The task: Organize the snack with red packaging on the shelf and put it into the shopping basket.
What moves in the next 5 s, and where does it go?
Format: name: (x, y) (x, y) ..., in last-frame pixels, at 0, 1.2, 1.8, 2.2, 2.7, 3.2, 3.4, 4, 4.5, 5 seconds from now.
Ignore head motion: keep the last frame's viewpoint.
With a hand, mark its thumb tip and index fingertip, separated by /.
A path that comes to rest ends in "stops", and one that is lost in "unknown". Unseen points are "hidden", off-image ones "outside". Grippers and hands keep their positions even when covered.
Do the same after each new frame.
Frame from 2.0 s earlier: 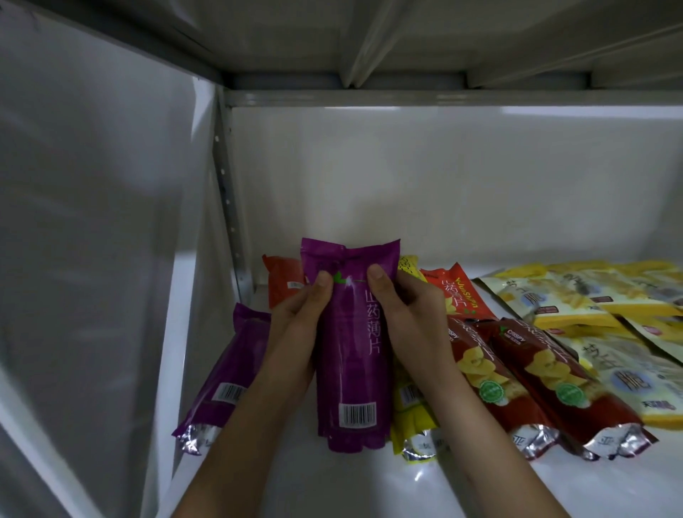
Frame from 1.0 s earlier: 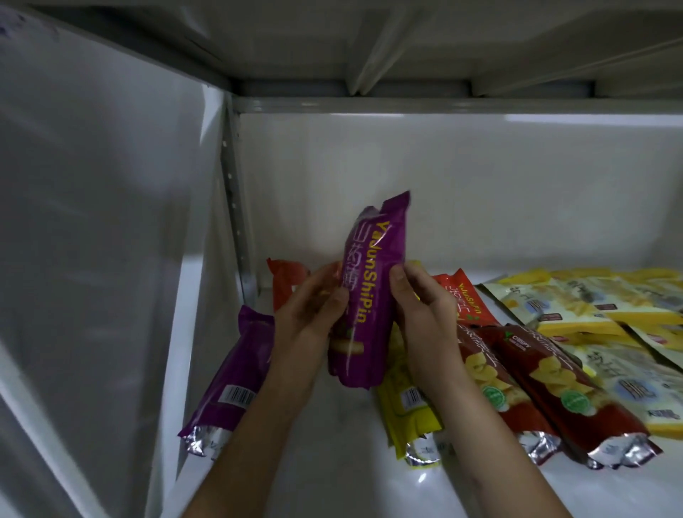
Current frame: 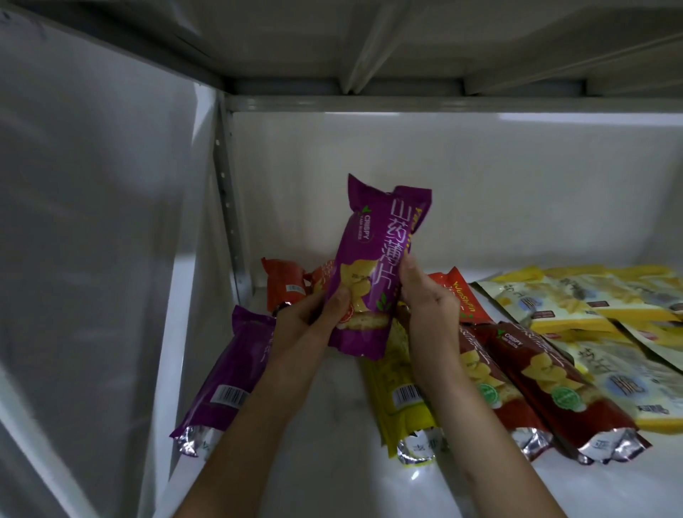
purple yam chip bag: (374, 269) (362, 304) (365, 313) (342, 322) (326, 326) (329, 331) (337, 336) (341, 370) (334, 379) (339, 348)
left hand: (346, 292)/(355, 286) (336, 287)/(356, 295) (346, 279)/(349, 286) (322, 279)/(333, 284) (302, 271)/(315, 278) (303, 270)/(314, 274) (311, 273)/(318, 274) (334, 280)/(340, 286) (330, 289)/(331, 291) (323, 279)/(336, 288)
right hand: (402, 259)/(380, 263) (390, 263)/(374, 295) (395, 259)/(385, 305) (372, 270)/(358, 308) (347, 284)/(349, 329) (349, 293)/(333, 314) (355, 285)/(340, 294) (355, 272)/(357, 297) (352, 274)/(354, 303) (367, 265)/(356, 298)

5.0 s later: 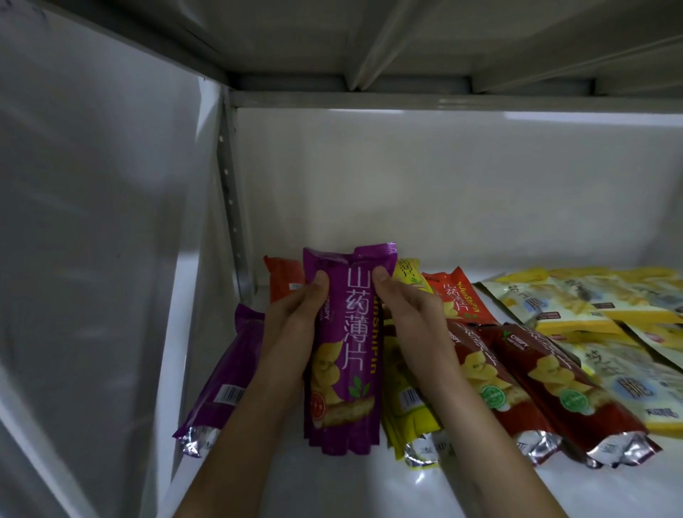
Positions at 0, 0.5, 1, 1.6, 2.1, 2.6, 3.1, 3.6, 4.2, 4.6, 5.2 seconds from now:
purple yam chip bag: (346, 348) (353, 323) (368, 296) (368, 266) (340, 271) (340, 289) (343, 315) (344, 349) (354, 378) (341, 356) (344, 372)
left hand: (330, 277)/(343, 287) (338, 283)/(350, 287) (350, 290)/(356, 290) (347, 294)/(350, 282) (322, 279)/(328, 274) (315, 271)/(327, 272) (322, 274)/(339, 275) (334, 272)/(340, 283) (345, 290)/(357, 296) (334, 271)/(323, 276) (349, 315)/(325, 306)
right hand: (376, 264)/(363, 298) (387, 265)/(369, 297) (397, 256)/(373, 293) (383, 272)/(368, 278) (347, 294)/(344, 302) (355, 288)/(344, 290) (369, 277)/(351, 284) (372, 271)/(362, 308) (375, 279)/(367, 294) (371, 288)/(376, 275) (368, 298)/(364, 287)

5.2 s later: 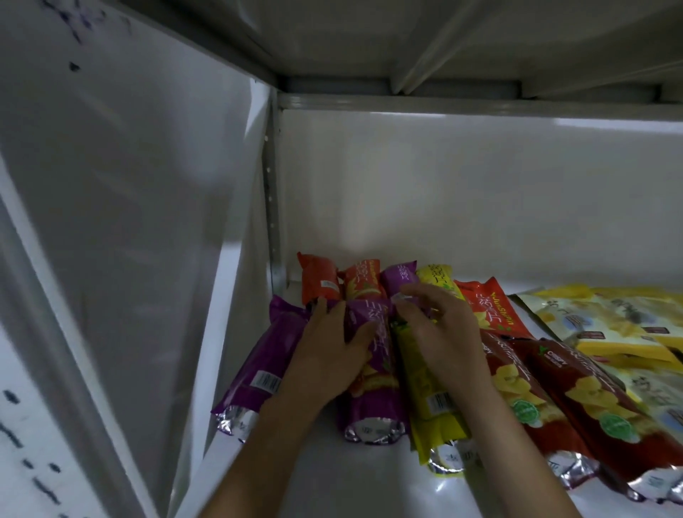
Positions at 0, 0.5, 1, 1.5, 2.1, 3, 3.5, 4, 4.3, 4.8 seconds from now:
purple yam chip bag: (265, 368) (281, 371) (341, 297) (383, 320) (371, 352) (376, 360) (381, 326) (389, 293) (380, 269) (386, 251)
left hand: (380, 315)/(355, 305) (316, 351)/(289, 327) (372, 307)/(335, 232) (371, 266)/(383, 273) (371, 284)/(381, 291) (362, 274)/(382, 287) (356, 276)/(378, 290) (360, 279)/(378, 289) (360, 283)/(369, 276) (372, 293)/(377, 275)
right hand: (400, 300)/(396, 289) (395, 303)/(386, 299) (393, 287)/(371, 289) (423, 268)/(399, 312) (416, 269)/(425, 333) (423, 263)/(407, 306) (418, 263)/(401, 305) (414, 274)/(409, 330) (399, 290)/(379, 304) (393, 281)/(381, 291)

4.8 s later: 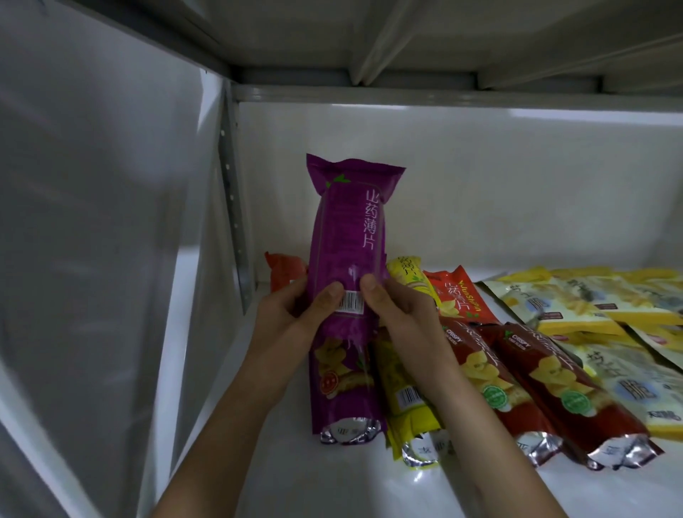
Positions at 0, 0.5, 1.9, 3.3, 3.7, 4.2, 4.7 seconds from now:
purple yam chip bag: (348, 248) (354, 259) (353, 261) (345, 306) (332, 337) (330, 366) (322, 402)
left hand: (339, 291)/(344, 271) (331, 289)/(345, 276) (337, 289)/(343, 269) (332, 278)/(341, 282) (321, 274)/(338, 284) (325, 277)/(337, 289) (326, 289)/(332, 296)
right hand: (360, 277)/(349, 288) (380, 275)/(352, 281) (372, 279)/(354, 281) (378, 276)/(353, 288) (371, 275)/(346, 301) (362, 273)/(348, 308) (349, 280)/(344, 323)

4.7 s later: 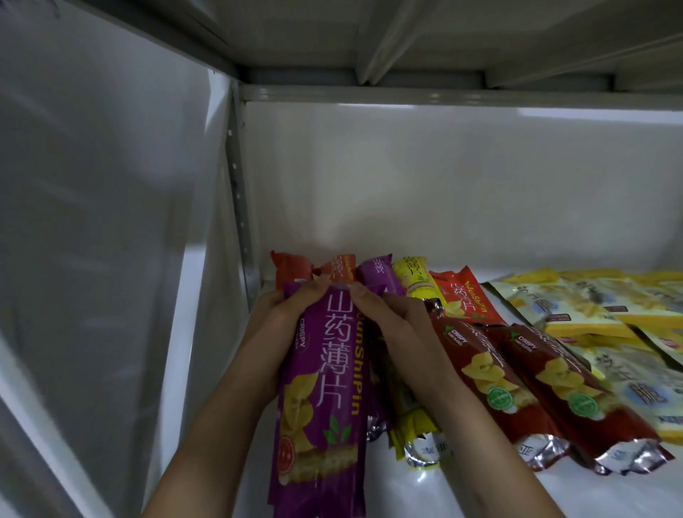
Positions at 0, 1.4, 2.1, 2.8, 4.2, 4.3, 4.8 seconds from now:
purple yam chip bag: (324, 401) (262, 349) (255, 386) stops
red yam chip bag: (464, 298) (464, 298) (464, 298) (464, 298) (473, 279) (484, 269) (495, 249)
left hand: (330, 287)/(337, 295) (260, 344)/(264, 342) (254, 345)/(253, 352) (496, 265)/(476, 266) (451, 285)/(442, 281) (458, 275)/(432, 259) (478, 257)/(465, 259)
right hand: (353, 279)/(348, 322) (286, 310)/(301, 340) (485, 300)/(475, 310) (525, 295)/(529, 310) (499, 279)/(504, 284) (507, 272)/(511, 275) (504, 249)/(502, 252)

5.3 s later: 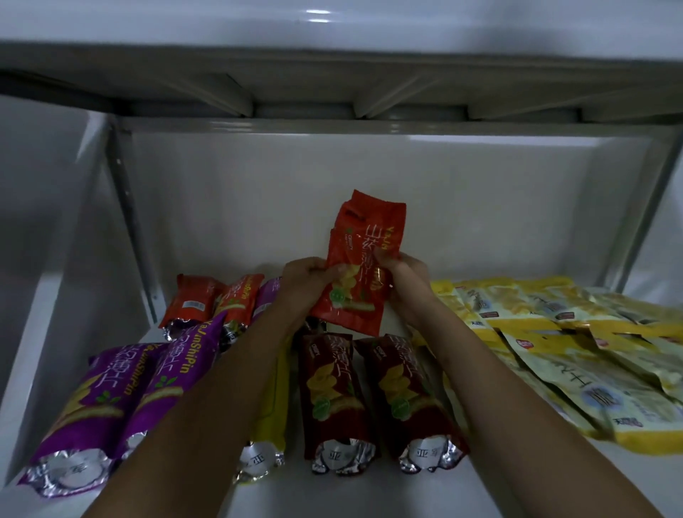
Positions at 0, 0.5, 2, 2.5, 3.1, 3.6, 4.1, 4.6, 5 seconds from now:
red yam chip bag: (361, 263) (359, 263) (4, 407) hidden hidden outside outside outside outside
left hand: (345, 267)/(340, 272) (341, 261)/(339, 264) outside unknown
right hand: (372, 252)/(370, 254) (372, 229)/(371, 230) (32, 306)/(6, 355) unknown

